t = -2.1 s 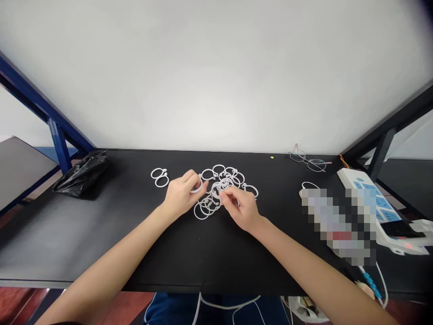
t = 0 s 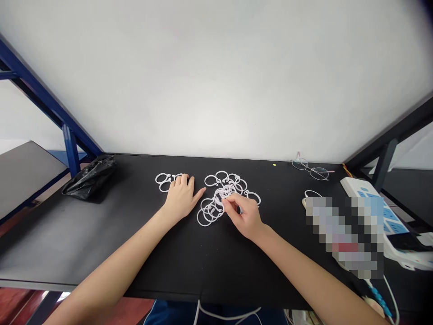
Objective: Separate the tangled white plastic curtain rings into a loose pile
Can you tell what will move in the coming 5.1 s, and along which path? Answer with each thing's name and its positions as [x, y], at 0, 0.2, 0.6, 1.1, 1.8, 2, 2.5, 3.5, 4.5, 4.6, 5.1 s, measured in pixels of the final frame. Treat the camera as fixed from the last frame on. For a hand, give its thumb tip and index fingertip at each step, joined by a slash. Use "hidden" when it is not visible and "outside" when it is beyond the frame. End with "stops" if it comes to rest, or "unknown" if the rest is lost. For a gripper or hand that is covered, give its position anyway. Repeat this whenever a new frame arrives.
white plastic curtain ring: [210, 181] [210, 181] [210, 181] [210, 181] [210, 180] [210, 180] [206, 174] [211, 197] [212, 198] [211, 198] [207, 203]
tangled heap of white curtain rings: [227, 195] [227, 195] [227, 195] [228, 195] [232, 193] stops
left hand: [204, 188]/[194, 181] [203, 188]/[194, 179] [194, 192]/[207, 191] [204, 197]/[210, 201] [213, 196]/[211, 191] [212, 195]/[211, 189] [209, 190]/[211, 183] [217, 200]/[214, 206] [216, 201]/[218, 181] [217, 203]/[221, 186] [214, 203]/[214, 202]
right hand: [225, 201]/[227, 211] [225, 201]/[227, 211] [225, 201]/[226, 211] [225, 201]/[227, 211] [218, 206]/[219, 207] [220, 207]/[218, 206] [221, 200]/[222, 199] [224, 199]/[221, 194] [226, 199]/[220, 198] [224, 201]/[217, 200] [220, 204]/[218, 210]

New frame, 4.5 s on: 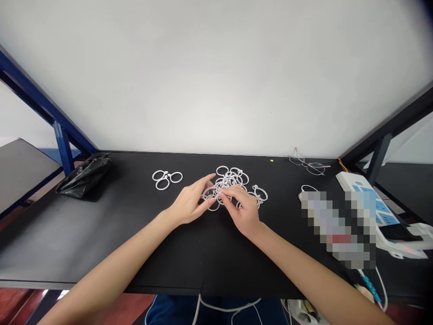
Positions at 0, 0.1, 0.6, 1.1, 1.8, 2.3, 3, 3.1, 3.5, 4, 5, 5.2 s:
left hand: [214, 197]/[216, 178] [214, 199]/[219, 182] [212, 199]/[212, 198] [211, 199]/[211, 199] [212, 196]/[212, 187] [215, 201]/[211, 190] [212, 197]/[209, 193] [212, 197]/[209, 193] [212, 196]/[209, 193] [209, 191]/[209, 192] [209, 192]/[207, 197] [209, 193]/[206, 197]
right hand: [224, 195]/[217, 194] [221, 197]/[215, 196] [218, 200]/[216, 206] [217, 200]/[214, 202] [218, 200]/[215, 200] [219, 199]/[216, 199] [218, 201]/[213, 203] [218, 201]/[214, 203] [218, 201]/[214, 203] [216, 203]/[214, 205] [215, 203]/[216, 210] [215, 203]/[216, 210]

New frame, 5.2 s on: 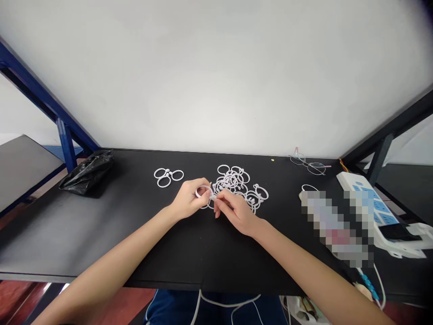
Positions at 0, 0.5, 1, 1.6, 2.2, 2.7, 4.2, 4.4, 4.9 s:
white plastic curtain ring: [204, 191] [204, 191] [204, 191] [204, 191] [207, 191] [208, 189] [169, 168] stops
left hand: [210, 190]/[207, 195] [209, 191]/[207, 195] [209, 191]/[208, 195] [210, 190]/[209, 194] [215, 197]/[213, 190] [217, 193]/[214, 182] [178, 169]/[179, 168] [178, 170]/[178, 171] [174, 166]/[173, 173]
right hand: [216, 201]/[217, 208] [216, 201]/[216, 209] [216, 201]/[216, 208] [216, 201]/[216, 207] [219, 198]/[217, 203] [222, 193]/[219, 192] [222, 195]/[217, 197] stops

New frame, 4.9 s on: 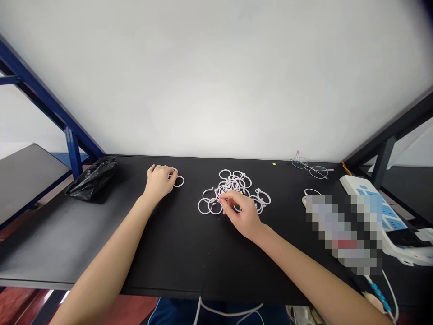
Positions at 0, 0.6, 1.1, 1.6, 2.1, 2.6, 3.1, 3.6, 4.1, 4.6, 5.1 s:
white plastic curtain ring: [204, 206] [204, 206] [204, 206] [204, 206] [200, 192] [204, 186] [211, 193] stops
white plastic curtain ring: [209, 196] [209, 196] [208, 196] [205, 196] [203, 199] [210, 190] [215, 194] [217, 195] [219, 195] stops
left hand: [176, 172]/[175, 178] [205, 192]/[208, 192] [205, 192]/[204, 195] [202, 191]/[201, 193] [199, 188]/[203, 187] [203, 181]/[207, 178] [210, 189]/[215, 187] [214, 187]/[218, 189] [214, 186]/[219, 192] stops
right hand: [223, 201]/[219, 203] [223, 201]/[218, 203] [222, 201]/[218, 203] [222, 201]/[218, 202] [223, 201]/[218, 202] [223, 201]/[218, 202] [219, 206]/[214, 198] [220, 205]/[216, 197] [219, 204]/[219, 192] [218, 204]/[217, 188] [221, 203]/[218, 183]

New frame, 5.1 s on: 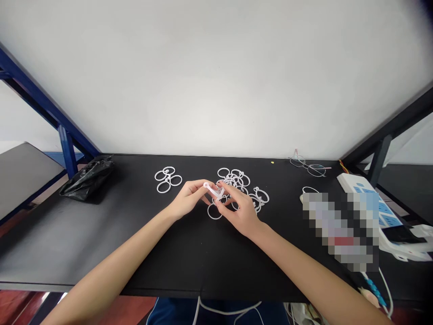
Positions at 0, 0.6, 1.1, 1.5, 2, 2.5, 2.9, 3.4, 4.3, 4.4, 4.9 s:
white plastic curtain ring: [211, 190] [214, 193] [214, 193] [214, 199] [214, 200] [216, 195] [213, 194] [211, 194] [206, 196] stops
white plastic curtain ring: [219, 192] [223, 195] [223, 193] [224, 194] [224, 194] [223, 195] [229, 188] [230, 188] hidden hidden hidden
left hand: [212, 184]/[218, 192] [214, 186]/[213, 198] [212, 185]/[209, 198] [213, 189]/[210, 204] [215, 188]/[214, 206] [219, 193]/[219, 206] [214, 187]/[210, 197] [215, 186]/[212, 194] [218, 196]/[213, 200] stops
right hand: [219, 202]/[216, 182] [222, 200]/[219, 184] [224, 199]/[221, 186] [224, 199]/[223, 187] [224, 199]/[222, 188] [222, 201]/[220, 189] [227, 193]/[228, 181] [229, 189]/[225, 188] [215, 201]/[216, 199] [216, 200]/[216, 201] [220, 202]/[224, 213]

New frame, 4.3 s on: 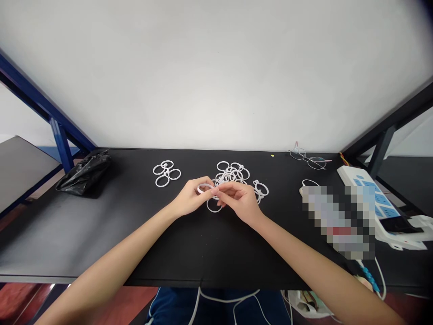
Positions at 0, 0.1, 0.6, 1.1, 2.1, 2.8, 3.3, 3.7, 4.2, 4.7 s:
white plastic curtain ring: [205, 189] [205, 189] [205, 190] [205, 191] [205, 191] [205, 190] [199, 178] [181, 173] [177, 172] [177, 172]
left hand: [218, 189]/[212, 193] [216, 188]/[210, 194] [217, 188]/[213, 196] [217, 190]/[213, 198] [216, 190]/[214, 200] [214, 187]/[211, 200] [199, 162]/[206, 181] [174, 166]/[192, 167] [177, 168]/[189, 167] [182, 169]/[192, 167]
right hand: [215, 194]/[215, 192] [215, 193]/[216, 194] [219, 195]/[223, 206] [219, 196]/[223, 207] [218, 196]/[223, 208] [217, 197]/[217, 204] [219, 196]/[218, 198] [223, 189]/[222, 192] [225, 188]/[223, 192] [222, 191]/[221, 192]

